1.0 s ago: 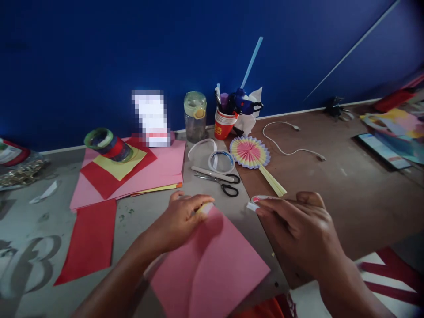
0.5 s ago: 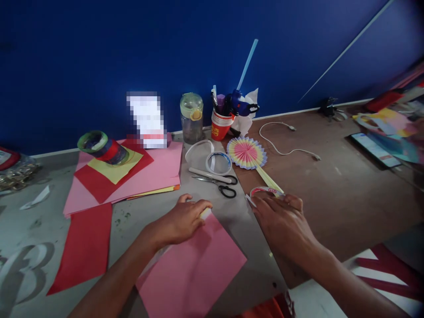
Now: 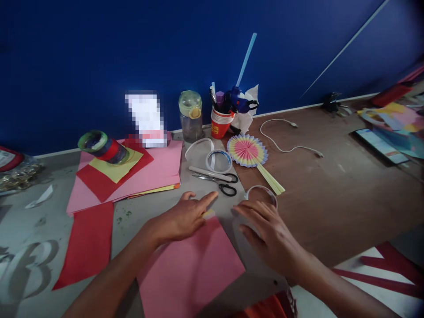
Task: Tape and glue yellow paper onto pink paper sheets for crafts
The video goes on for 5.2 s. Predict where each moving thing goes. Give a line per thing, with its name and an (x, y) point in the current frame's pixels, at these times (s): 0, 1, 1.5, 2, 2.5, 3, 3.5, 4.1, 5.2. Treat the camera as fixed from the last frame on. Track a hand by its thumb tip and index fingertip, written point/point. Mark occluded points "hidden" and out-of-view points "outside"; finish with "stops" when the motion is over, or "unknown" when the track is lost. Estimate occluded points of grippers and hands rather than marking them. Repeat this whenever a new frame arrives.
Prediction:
pink paper sheet with yellow edge strip: (191, 269) (191, 254) (190, 251) (182, 252) (184, 251) (185, 252) (185, 255) (186, 262) (184, 244)
left hand: (204, 217)/(220, 195) (148, 236)/(149, 226) (145, 232)/(145, 223) (168, 250)/(171, 227) unknown
right hand: (242, 222)/(233, 209) (213, 208)/(213, 211) (217, 205)/(213, 202) (185, 251)/(173, 225) (199, 238)/(190, 212) (200, 238)/(190, 213) (218, 242)/(207, 219) (213, 251)/(196, 233) (205, 243)/(192, 234)

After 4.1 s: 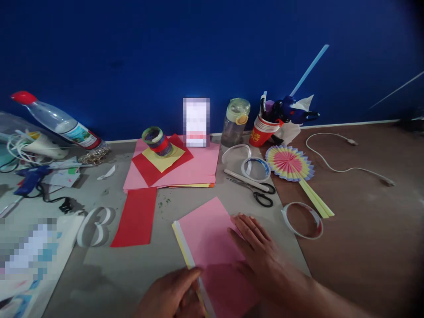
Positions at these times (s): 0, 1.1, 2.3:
pink paper sheet with yellow edge strip: (217, 257) (215, 240) (212, 234)
left hand: (200, 298)/(205, 268) (201, 277)/(207, 260) (202, 276)/(208, 263)
right hand: (242, 255)/(228, 232) (235, 245)/(223, 233) (235, 253)/(221, 223)

